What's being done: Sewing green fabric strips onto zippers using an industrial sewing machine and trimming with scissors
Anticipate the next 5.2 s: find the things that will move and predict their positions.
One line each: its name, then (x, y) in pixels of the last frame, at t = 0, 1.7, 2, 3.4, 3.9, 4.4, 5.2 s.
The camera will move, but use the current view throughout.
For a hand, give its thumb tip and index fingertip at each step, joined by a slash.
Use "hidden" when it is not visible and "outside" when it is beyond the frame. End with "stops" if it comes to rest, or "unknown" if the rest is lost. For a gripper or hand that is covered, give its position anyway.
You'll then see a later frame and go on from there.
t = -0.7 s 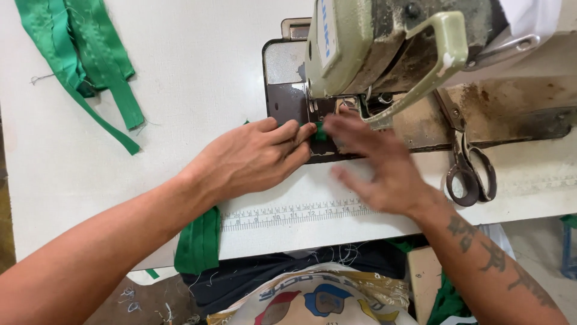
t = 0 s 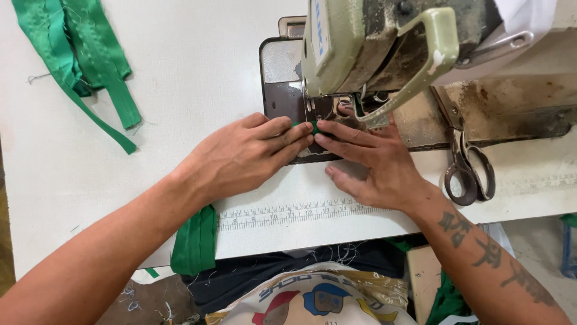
green fabric zipper strip: (197, 230) (200, 215) (202, 210) (217, 197) (196, 120) (125, 157) (163, 212)
large metal scissors: (457, 140) (457, 140) (457, 140) (457, 140) (457, 140) (457, 140) (347, 194)
left hand: (284, 154)/(312, 135) (282, 132)/(306, 109) (282, 128)/(308, 104) (304, 81)/(303, 76) (263, 46)/(275, 42) (236, 108)/(250, 87) (272, 224)/(269, 222)
right hand: (327, 168)/(318, 138) (406, 105)/(409, 94) (553, 138)/(561, 115) unknown

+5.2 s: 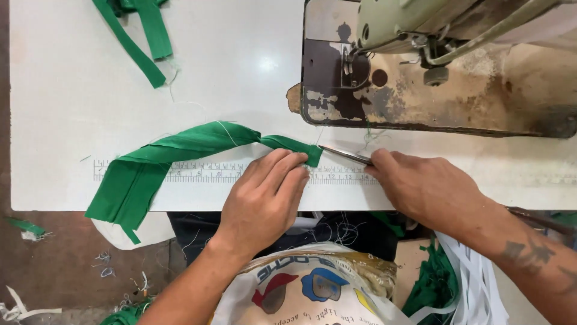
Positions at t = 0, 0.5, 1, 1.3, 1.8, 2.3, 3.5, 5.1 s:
green fabric zipper strip: (200, 142) (218, 128) (232, 107) (234, 110) (236, 115) (236, 116) (246, 115) hidden
large metal scissors: (371, 162) (378, 144) (413, 166) (399, 166) (408, 166) (372, 180) (438, 123) (462, 138)
left hand: (307, 173)/(303, 172) (303, 168)/(303, 173) (335, 162)/(328, 146) (342, 181)/(334, 163) (342, 193)/(335, 166) (345, 198)/(337, 170) (314, 166)/(329, 140) (324, 237)/(328, 221)
right hand: (370, 180)/(387, 170) (373, 165)/(393, 161) (408, 178)/(433, 176) (396, 182)/(423, 179) (404, 180)/(427, 180) (371, 192)/(394, 191) (438, 133)/(449, 131) unknown

